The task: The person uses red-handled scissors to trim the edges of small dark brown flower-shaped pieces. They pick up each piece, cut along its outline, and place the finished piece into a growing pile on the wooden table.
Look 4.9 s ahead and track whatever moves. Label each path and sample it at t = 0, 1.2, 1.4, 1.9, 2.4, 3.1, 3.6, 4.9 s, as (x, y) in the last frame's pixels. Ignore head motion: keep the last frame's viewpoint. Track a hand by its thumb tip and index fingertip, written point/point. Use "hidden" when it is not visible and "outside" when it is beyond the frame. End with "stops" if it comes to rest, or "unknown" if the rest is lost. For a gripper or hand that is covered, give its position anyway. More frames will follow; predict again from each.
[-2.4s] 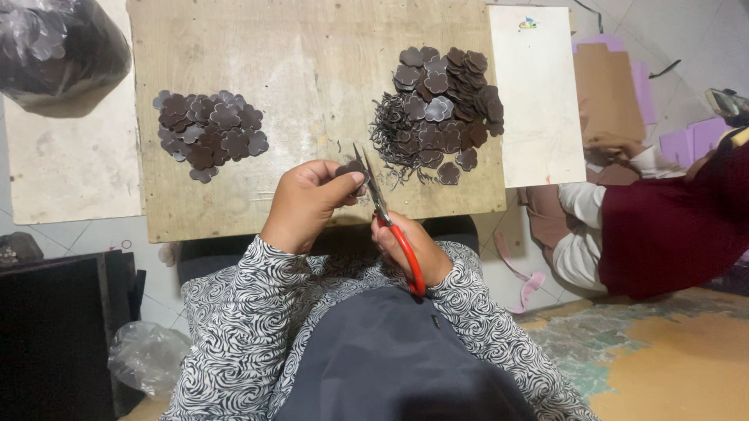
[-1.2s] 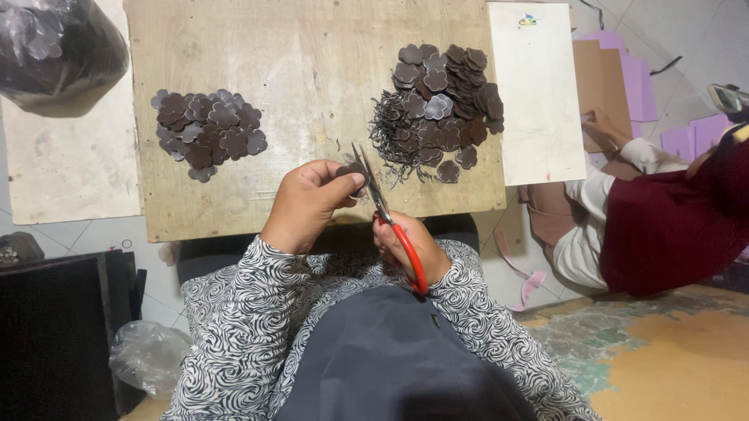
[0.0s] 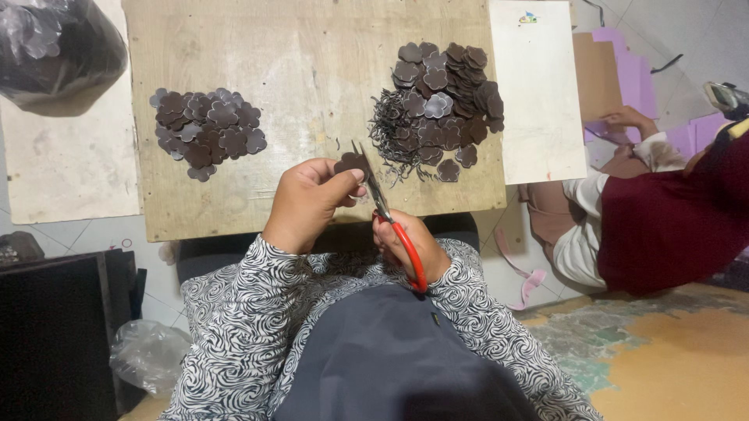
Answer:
dark brown flower piece: (351, 166) (353, 169) (361, 179) (366, 185) (365, 184) (366, 180) (359, 177) (349, 168)
left hand: (356, 174)/(357, 181) (357, 178)/(360, 184) (359, 189)/(364, 189) (368, 187)/(369, 193) (364, 187)/(363, 191) (365, 182)/(366, 187) (355, 177)/(357, 181) (349, 175)/(348, 168)
right hand: (382, 224)/(378, 239) (381, 229)/(378, 241) (382, 235)/(374, 242) (392, 231)/(365, 227) (389, 227)/(379, 241) stops

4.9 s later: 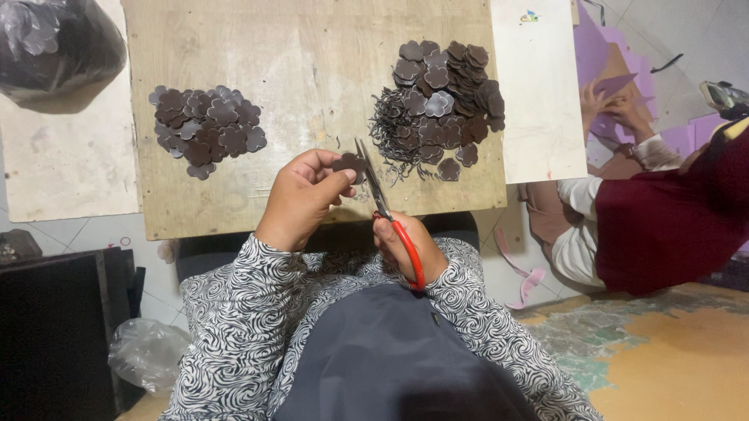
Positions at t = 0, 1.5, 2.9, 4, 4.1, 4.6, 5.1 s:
red-handled scissors: (386, 214) (383, 215) (383, 219) (385, 218) (392, 213) (436, 173) (477, 160)
dark brown flower piece: (350, 167) (352, 169) (342, 165) (343, 160) (339, 157) (283, 127) (250, 93)
left hand: (349, 174)/(349, 167) (355, 173)/(355, 177) (348, 173)/(342, 163) (335, 164)/(341, 154) (323, 161)/(335, 151) (275, 127)/(280, 127) (349, 212)/(291, 153)
right hand: (381, 221)/(381, 243) (382, 225)/(375, 240) (375, 226)/(376, 241) (389, 230)/(373, 237) (396, 224)/(377, 232) (437, 173)/(424, 192) (482, 156)/(455, 173)

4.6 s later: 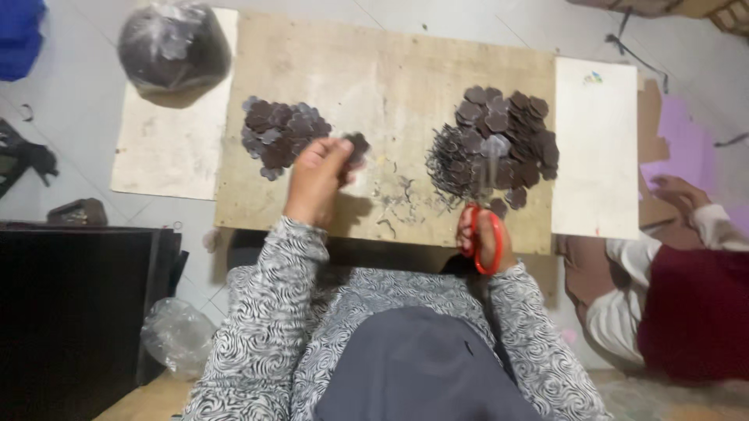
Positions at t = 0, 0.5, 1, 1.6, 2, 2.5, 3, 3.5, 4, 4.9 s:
red-handled scissors: (483, 209) (525, 203) (535, 204) (535, 205) (534, 203) (533, 205) (533, 205) (534, 202) (537, 205) (547, 193)
dark brown flower piece: (355, 146) (326, 116) stops
dark brown flower piece: hidden hidden hidden hidden hidden hidden (490, 145) (481, 155) (500, 190) (467, 180)
left hand: (345, 144)/(348, 145) (393, 232)/(350, 169) (469, 201)/(455, 139) (333, 124)/(297, 94) (355, 122)/(328, 85) (483, 175)/(479, 147) (487, 150)/(483, 141) (464, 161)/(468, 148) (472, 192)/(479, 197) (453, 191)/(450, 178)
right hand: (485, 210)/(468, 226) (531, 201)/(501, 213) (541, 198)/(510, 209) (541, 199)/(515, 209) (537, 197)/(513, 207) (533, 192)/(510, 204) (529, 192)/(510, 205) (524, 187)/(509, 202) (522, 191)/(507, 205) (478, 196)/(496, 191)

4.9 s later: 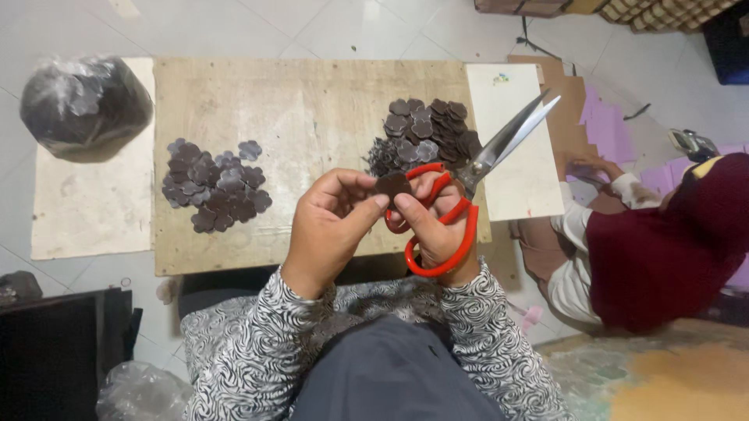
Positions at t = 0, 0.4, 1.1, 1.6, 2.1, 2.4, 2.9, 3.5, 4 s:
red-handled scissors: (463, 187) (463, 192) (400, 241) stops
dark brown flower piece: (392, 187) (386, 191) (376, 177) (376, 177) (376, 180) (372, 180) (368, 180) (374, 188) (376, 190)
left hand: (379, 199)/(375, 188) (384, 199)/(385, 190) (374, 184)/(372, 181) (377, 187)/(373, 185) (375, 188)/(374, 184) (372, 190)/(371, 185) (367, 188)/(364, 176) (375, 195)/(371, 183) (376, 195)/(373, 192)
right hand: (405, 199)/(421, 193) (408, 202)/(420, 201) (381, 262)/(377, 251) (395, 248)/(385, 256) (398, 247)/(383, 257) (398, 250)/(388, 260) (395, 252)/(389, 264) (396, 255)/(382, 261) (400, 255)/(382, 263)

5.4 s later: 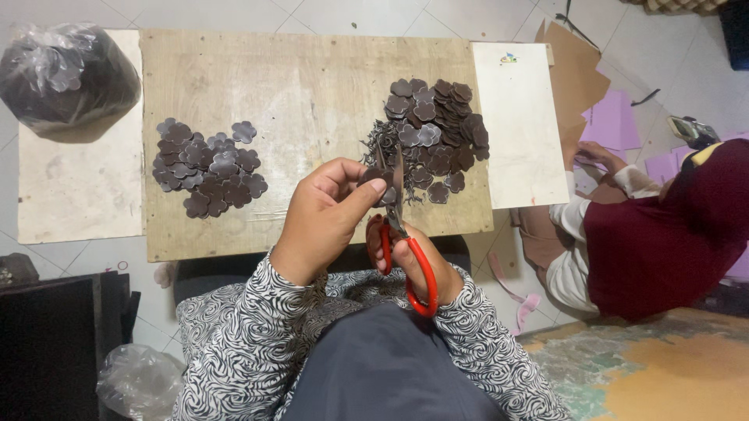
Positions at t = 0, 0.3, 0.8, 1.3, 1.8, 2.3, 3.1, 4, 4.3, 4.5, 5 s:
red-handled scissors: (397, 228) (397, 227) (399, 227) (399, 227) (397, 226) (396, 226) (388, 228) (382, 235) stops
dark brown flower piece: (377, 184) (381, 190) (381, 192) (385, 189) (375, 187) (371, 185) (356, 179) (350, 191) stops
left hand: (378, 185)/(379, 183) (378, 191)/(382, 190) (377, 193)/(380, 192) (382, 190)/(384, 191) (371, 186)/(374, 187) (367, 182)/(371, 183) (360, 178)/(362, 181) (351, 191)/(351, 196) stops
right hand: (404, 244)/(380, 255) (407, 244)/(380, 252) (406, 244)/(379, 250) (396, 237)/(380, 242) (394, 236)/(382, 246) (393, 235)/(387, 251) (390, 243)/(373, 250) (390, 253)/(373, 263) stops

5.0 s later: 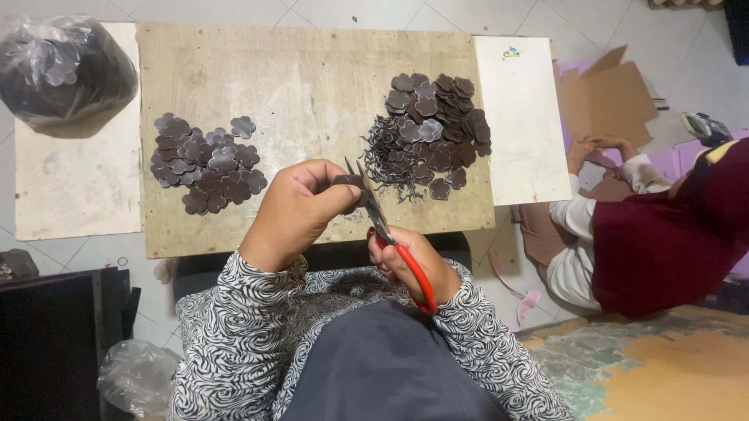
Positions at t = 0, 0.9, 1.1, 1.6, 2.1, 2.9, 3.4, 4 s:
dark brown flower piece: (350, 188) (366, 175) (365, 175) (362, 174) (361, 173) (362, 173) (367, 177) (370, 182)
left hand: (351, 190)/(353, 193) (368, 180)/(371, 188) (369, 181)/(371, 188) (364, 181)/(365, 187) (365, 181)/(366, 186) (366, 181)/(364, 183) (370, 185)/(370, 180) (373, 189)/(373, 189)
right hand: (386, 251)/(378, 261) (395, 238)/(384, 249) (397, 238)/(387, 249) (393, 240)/(388, 251) (390, 241)/(384, 251) (389, 243)/(381, 251) (395, 242)/(380, 253) (401, 246)/(375, 249)

